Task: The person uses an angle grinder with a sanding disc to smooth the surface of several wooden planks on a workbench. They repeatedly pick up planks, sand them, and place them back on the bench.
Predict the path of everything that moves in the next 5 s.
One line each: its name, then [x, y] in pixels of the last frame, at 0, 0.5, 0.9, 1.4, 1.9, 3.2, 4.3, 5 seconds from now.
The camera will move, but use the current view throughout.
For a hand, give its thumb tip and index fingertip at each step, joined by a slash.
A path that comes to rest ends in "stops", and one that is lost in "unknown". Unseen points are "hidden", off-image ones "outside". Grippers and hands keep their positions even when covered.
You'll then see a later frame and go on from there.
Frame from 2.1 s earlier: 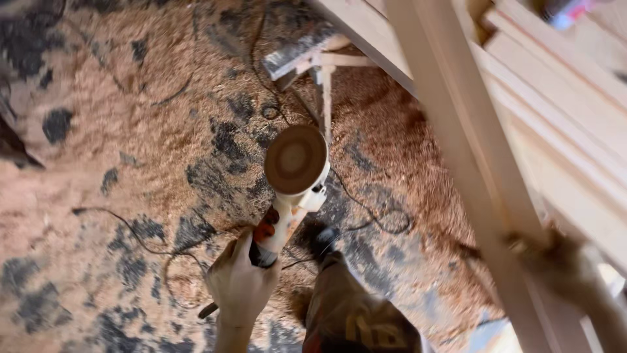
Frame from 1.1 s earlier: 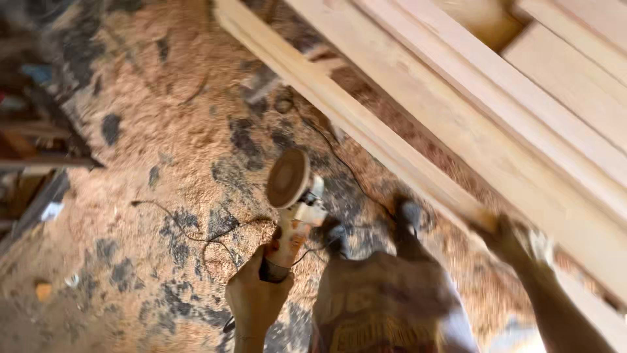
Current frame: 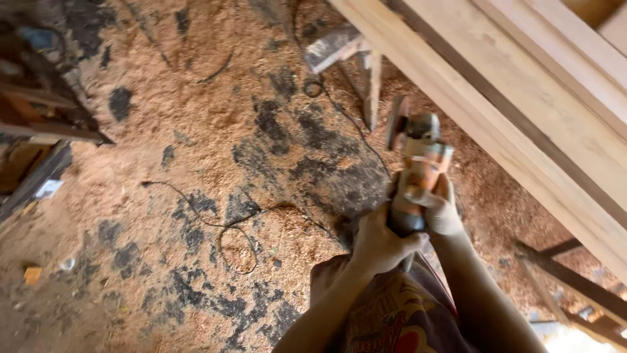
orange and grey angle grinder: [419, 172] [369, 112] [350, 68] [277, 66] [280, 26] [288, 19] [282, 12] [284, 14]
left hand: [423, 239]/[410, 216] [331, 184]/[336, 168] [287, 131]/[310, 121] [219, 82]/[244, 88] [249, 42]/[271, 33] [260, 50]/[282, 39] [255, 38]/[276, 31] [258, 43]/[278, 35]
right hand: [411, 193]/[407, 161] [359, 114]/[366, 94] [328, 67]/[351, 55] [273, 54]/[279, 61] [267, 14]/[274, 29] outside/[288, 18] outside/[285, 13] outside/[286, 14]

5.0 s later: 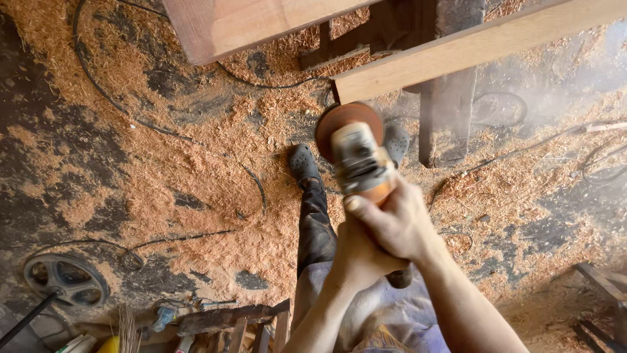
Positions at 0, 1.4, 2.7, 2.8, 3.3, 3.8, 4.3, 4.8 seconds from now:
orange and grey angle grinder: [364, 179] [477, 153] [365, 174] [374, 171] [517, 187] outside outside outside
left hand: [412, 250]/[383, 197] [482, 241]/[446, 166] [421, 242]/[377, 186] [431, 240]/[387, 182] [506, 273]/[478, 192] [586, 336]/[608, 317] outside [583, 223]/[580, 204]
right hand: [353, 198]/[363, 175] [475, 160]/[459, 162] [356, 198]/[365, 172] [366, 194]/[374, 167] [504, 222]/[497, 185] [621, 246]/[595, 221] outside/[617, 234] outside

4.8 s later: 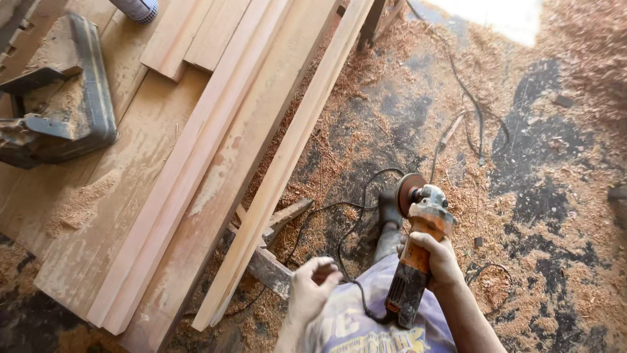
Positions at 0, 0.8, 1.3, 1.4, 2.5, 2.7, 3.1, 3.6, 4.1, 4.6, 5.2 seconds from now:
orange and grey angle grinder: [419, 243] [521, 136] [525, 71] [523, 43] outside outside outside outside outside outside outside
long pinkish wooden plank: [201, 142] [201, 142] [201, 142] [201, 142] [201, 142] [201, 142] [294, 91] [296, 119] [318, 131] [319, 117] [296, 103]
left hand: [339, 276]/[336, 266] [383, 140]/[377, 140] [354, 58]/[335, 31] [364, 37]/[341, 12] [275, 36]/[242, 6] [283, 38]/[247, 12] [265, 61]/[221, 49] [264, 112]/[221, 102] [277, 105]/[277, 137] [254, 90]/[252, 105] [293, 58]/[257, 43]
right hand: [416, 235]/[412, 228] [519, 125]/[510, 122] [523, 61]/[518, 66] [517, 37]/[513, 43] outside outside outside outside outside outside outside

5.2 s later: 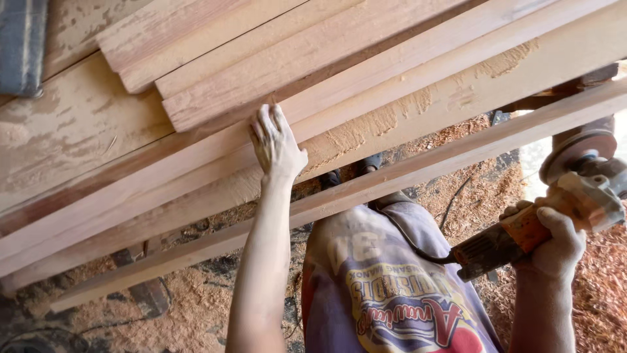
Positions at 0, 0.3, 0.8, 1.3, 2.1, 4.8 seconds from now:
orange and grey angle grinder: [544, 216] [546, 234] [534, 232] [492, 218] [573, 227] hidden
long pinkish wooden plank: [304, 116] [309, 114] [294, 161] [237, 182] [345, 159] outside
left hand: [296, 151]/[269, 109] [299, 146]/[286, 92] [232, 205]/[208, 168] [180, 175]/[206, 197] [166, 233]/[144, 226] outside
right hand: [546, 217]/[542, 206] [548, 233]/[545, 222] [546, 219]/[544, 209] [495, 184]/[490, 179] [565, 232]/[595, 203] [509, 350]/[508, 338]

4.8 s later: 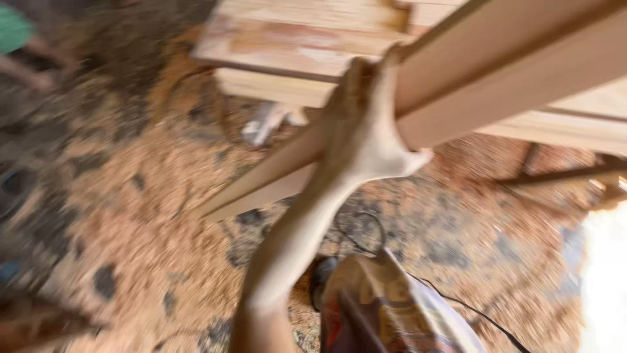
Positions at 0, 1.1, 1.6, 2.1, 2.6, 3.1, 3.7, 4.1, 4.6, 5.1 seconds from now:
orange and grey angle grinder: hidden [624, 254] outside outside outside outside outside outside [608, 224] [605, 215]
long pinkish wooden plank: [411, 98] [435, 204] [383, 214] [390, 218] [419, 216] [401, 214] [399, 208] [419, 210] [414, 213] [418, 216]
left hand: [421, 142]/[392, 48] [436, 156]/[456, 119] [440, 164]/[478, 124] [468, 156]/[492, 126] [448, 158]/[443, 127] [431, 172]/[425, 134] [431, 169]/[426, 135] [430, 170]/[424, 136] [425, 177]/[426, 139] [431, 173]/[429, 144]
right hand: [614, 344]/[610, 339] [613, 245]/[620, 248] unknown

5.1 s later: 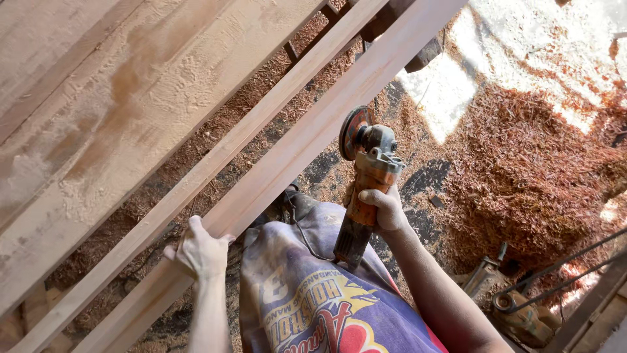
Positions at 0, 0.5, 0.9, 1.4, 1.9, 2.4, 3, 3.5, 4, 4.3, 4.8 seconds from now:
orange and grey angle grinder: [370, 186] [370, 185] [377, 173] [381, 176] [364, 161] [353, 157] [433, 116] [508, 24] [486, 10] [490, 5] outside
long pinkish wooden plank: [269, 175] [282, 183] [260, 184] [254, 185] [246, 182] [271, 145] stops
left hand: [235, 232]/[198, 214] [239, 241]/[226, 229] [226, 216]/[223, 199] [215, 207]/[211, 199] [209, 205]/[195, 197] [338, 245]/[330, 218] [413, 189]/[410, 180] outside outside outside outside
right hand: [364, 196]/[354, 173] [368, 189]/[360, 169] [380, 179]/[369, 163] [383, 179]/[370, 159] [366, 162]/[353, 141] [356, 160]/[342, 140] [430, 136]/[426, 119] [511, 39]/[502, 33] [493, 25]/[477, 10] [500, 20]/[484, 7] outside

